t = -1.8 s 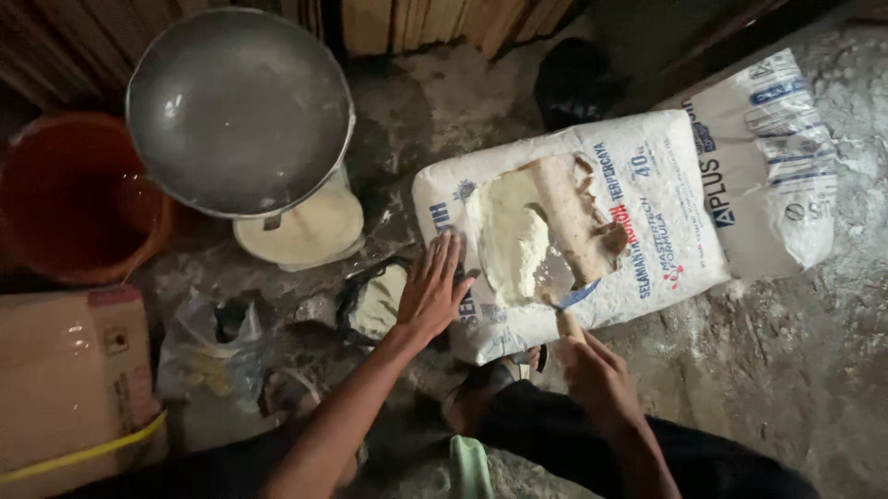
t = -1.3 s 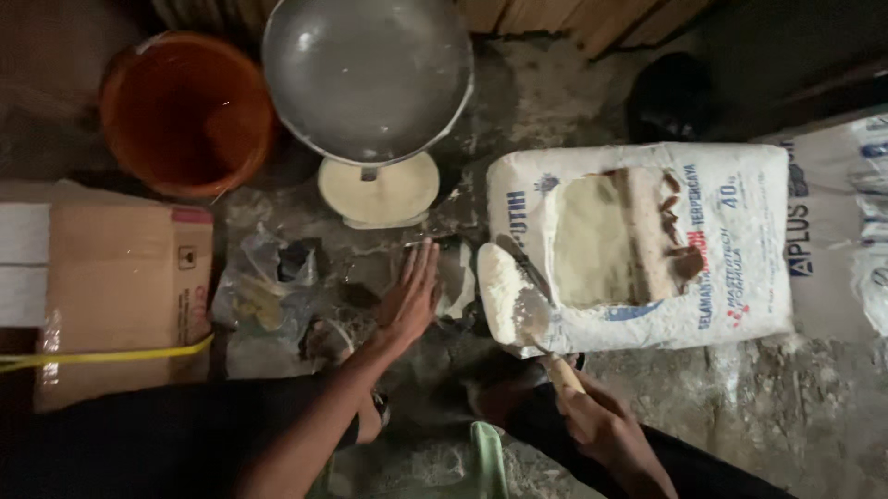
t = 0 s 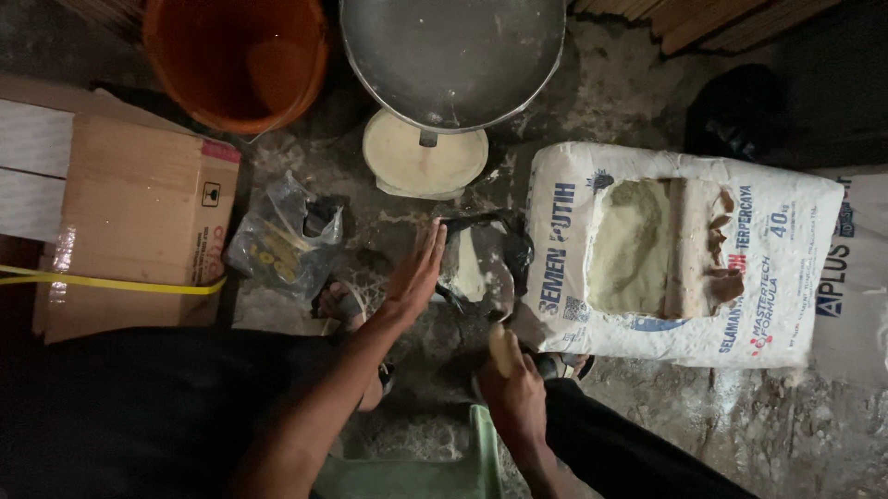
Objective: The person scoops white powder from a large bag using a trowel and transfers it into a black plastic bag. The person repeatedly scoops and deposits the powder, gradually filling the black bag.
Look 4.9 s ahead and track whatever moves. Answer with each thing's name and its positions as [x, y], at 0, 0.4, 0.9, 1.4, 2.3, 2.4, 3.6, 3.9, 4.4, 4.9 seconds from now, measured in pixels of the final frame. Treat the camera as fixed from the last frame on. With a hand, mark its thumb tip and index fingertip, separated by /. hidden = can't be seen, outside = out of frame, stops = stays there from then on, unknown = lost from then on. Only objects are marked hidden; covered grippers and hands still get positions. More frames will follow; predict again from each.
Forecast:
metal trowel with wooden handle: [493, 302] [495, 299] [545, 331] [673, 319] [675, 286] [679, 283] [667, 255] [651, 267] [661, 267] [655, 248]
left hand: [426, 263]/[442, 227] [430, 264]/[444, 227] [434, 262]/[453, 228] [582, 277]/[588, 237] [566, 267]/[573, 230] [566, 266]/[572, 228] [593, 251]/[601, 210] [604, 250]/[615, 211] stops
right hand: [490, 368]/[505, 329] [493, 363]/[506, 331] [560, 408]/[543, 376] [644, 383]/[655, 343] [629, 325]/[661, 288] [633, 315]/[664, 280] [642, 321]/[660, 277] [643, 341]/[646, 291] [674, 346]/[666, 301] [669, 327]/[661, 283]

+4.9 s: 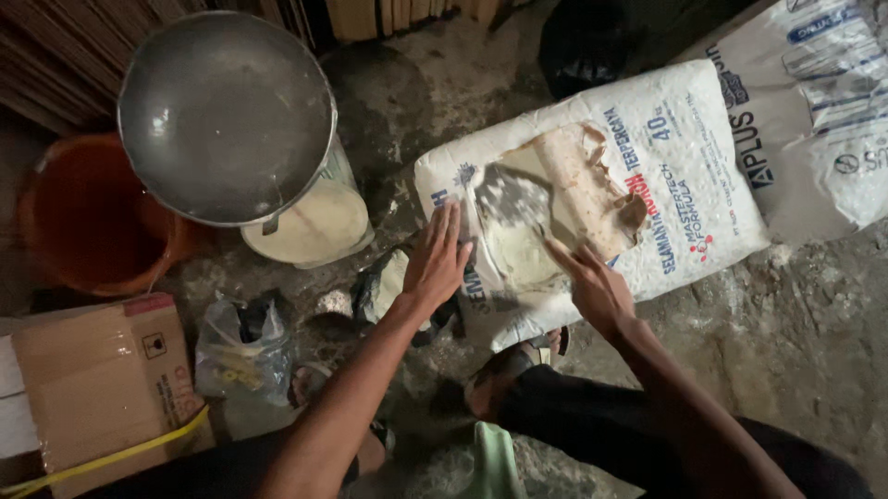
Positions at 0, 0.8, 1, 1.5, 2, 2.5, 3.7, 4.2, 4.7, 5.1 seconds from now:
metal trowel with wooden handle: [529, 216] [569, 254] [562, 283] [521, 274] [512, 283] [549, 292] [498, 279] [555, 271] [516, 269] [535, 271]
left hand: [470, 246]/[458, 208] [481, 261]/[462, 220] [486, 265]/[465, 220] [496, 275]/[467, 219] [496, 281]/[464, 220] [497, 283]/[465, 221] [478, 269]/[458, 222] [492, 265]/[472, 220] stops
right hand: [579, 281]/[548, 246] [612, 338]/[590, 301] [601, 359]/[590, 312] [553, 329]/[536, 289] [519, 348]/[521, 306] [605, 322]/[582, 304] [485, 351]/[502, 312] [569, 340]/[570, 302] [528, 314]/[531, 290] [555, 319]/[547, 293]

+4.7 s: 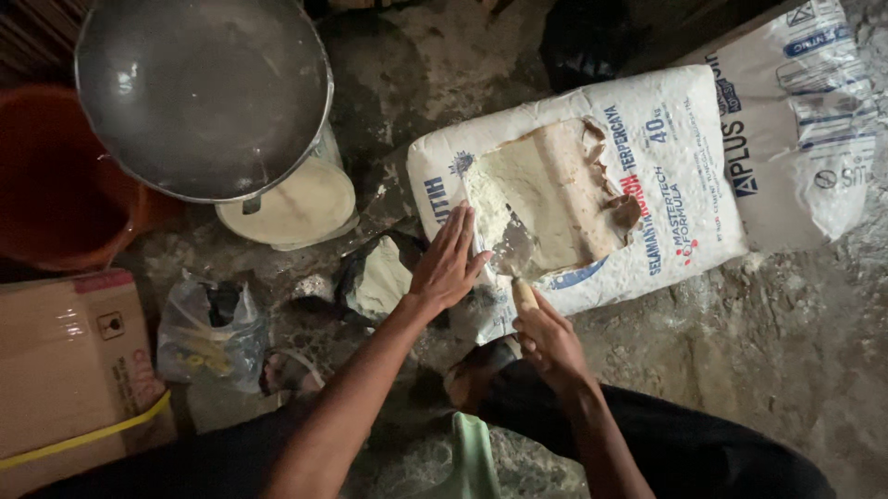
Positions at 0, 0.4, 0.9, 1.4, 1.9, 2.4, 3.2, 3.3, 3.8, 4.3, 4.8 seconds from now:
metal trowel with wooden handle: [515, 263] [537, 267] [537, 306] [411, 333] [397, 318] [390, 324] [519, 320] [550, 288] [536, 267] [535, 272] [535, 262]
left hand: [492, 254]/[473, 209] [490, 253]/[472, 208] [460, 282]/[440, 236] [343, 303]/[325, 269] [344, 306]/[323, 275] [324, 322]/[321, 279] [400, 276]/[386, 240] [433, 269]/[420, 230] [478, 265]/[469, 223] [466, 268]/[457, 226] [465, 270]/[456, 229]
right hand: [526, 310]/[528, 285] [555, 317]/[546, 290] [576, 382]/[558, 341] [448, 392]/[439, 357] [407, 374]/[420, 336] [400, 398]/[411, 350] [509, 402]/[531, 356] [536, 371]/[558, 326] [530, 319]/[541, 292] [543, 322]/[544, 295] [541, 311]/[543, 284]

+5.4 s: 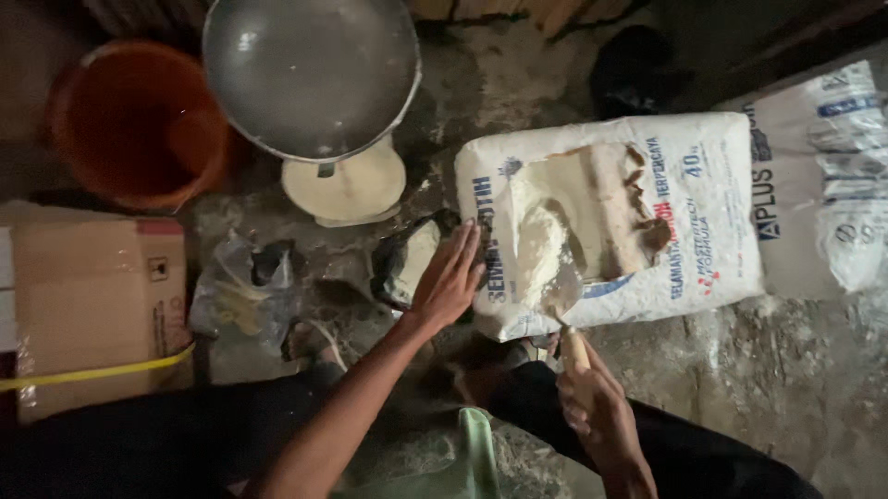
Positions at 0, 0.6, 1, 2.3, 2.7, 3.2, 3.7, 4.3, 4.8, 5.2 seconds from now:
metal trowel with wooden handle: [558, 294] [436, 301] [425, 294] [425, 298] [418, 302] [424, 303] [425, 298] [591, 262] [564, 264] [560, 264]
left hand: [482, 266]/[476, 227] [380, 272]/[384, 235] [373, 268]/[374, 232] [376, 271]/[371, 238] [381, 272]/[373, 243] [374, 276]/[369, 243] [381, 277]/[373, 241] [504, 243]/[498, 203] [522, 258]/[518, 216] [524, 260]/[520, 221]
right hand: [575, 364]/[560, 329] [457, 352]/[452, 325] [434, 346]/[437, 307] [443, 371]/[437, 322] [419, 357]/[420, 340] [433, 352]/[426, 321] [436, 353]/[441, 327] [577, 324]/[589, 290] [566, 314]/[570, 290] [567, 310]/[564, 285]

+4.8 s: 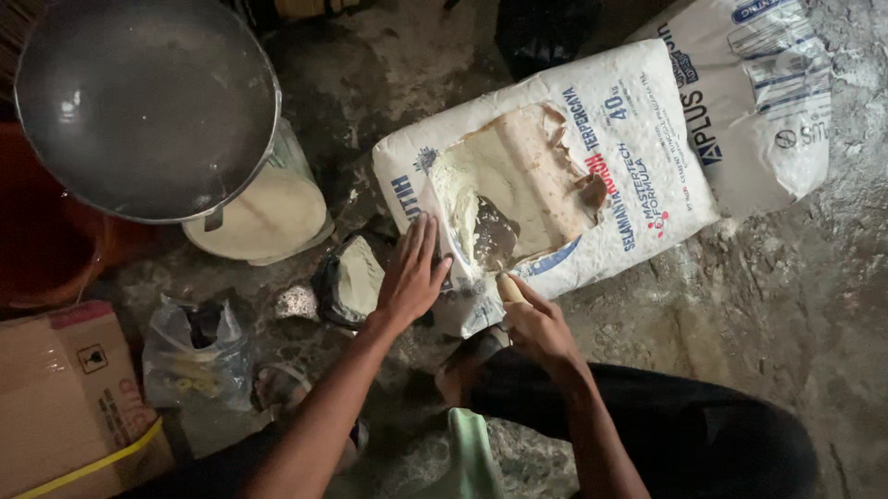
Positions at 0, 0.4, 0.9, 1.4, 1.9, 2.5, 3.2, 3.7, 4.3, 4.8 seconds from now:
metal trowel with wooden handle: [497, 255] [494, 256] [513, 252] [486, 304] [375, 339] [365, 325] [353, 339] [334, 352] [320, 345] [449, 296]
left hand: [451, 259]/[436, 217] [454, 261]/[440, 221] [446, 257]/[431, 216] [395, 286]/[379, 248] [327, 322]/[303, 279] [315, 320]/[297, 278] [318, 321]/[300, 280] [318, 318]/[301, 280] [316, 321]/[300, 284] [325, 313]/[302, 281]
right hand: [508, 309]/[510, 279] [509, 304]/[505, 275] [535, 302]/[527, 276] [532, 370]/[512, 336] [426, 386]/[418, 353] [391, 398]/[392, 330] [387, 393]/[368, 348] [381, 410]/[371, 385] [361, 399]/[350, 386] [461, 376]/[481, 325]

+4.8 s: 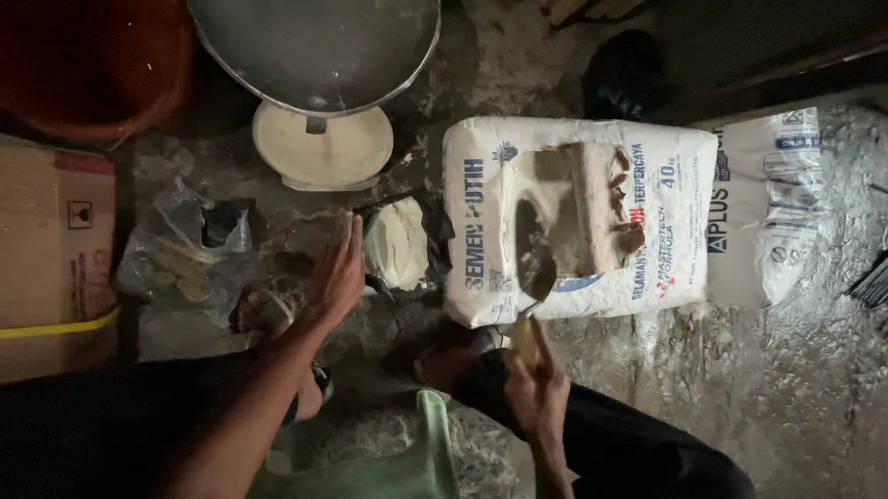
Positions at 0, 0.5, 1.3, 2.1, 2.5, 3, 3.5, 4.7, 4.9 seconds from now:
metal trowel with wooden handle: [534, 277] [534, 250] stops
black plastic bag of white powder: [402, 245] [402, 245] [399, 249] [400, 239] [404, 245] [404, 253] [405, 266] [413, 292] [415, 296]
left hand: [364, 256]/[358, 218] [359, 253]/[350, 218] [350, 265]/[345, 235] [346, 256]/[337, 234] [341, 255]/[333, 236] [351, 260]/[346, 240] [324, 282]/[318, 253] [333, 292]/[331, 264] [327, 302]/[322, 272]
right hand: [513, 354]/[536, 315] [501, 316]/[520, 290] [437, 245]/[441, 245] [456, 245]/[460, 262] [454, 241]/[460, 256] [456, 263]/[463, 267] [478, 275]/[489, 292] [472, 292]/[486, 303] [491, 294]/[509, 307]

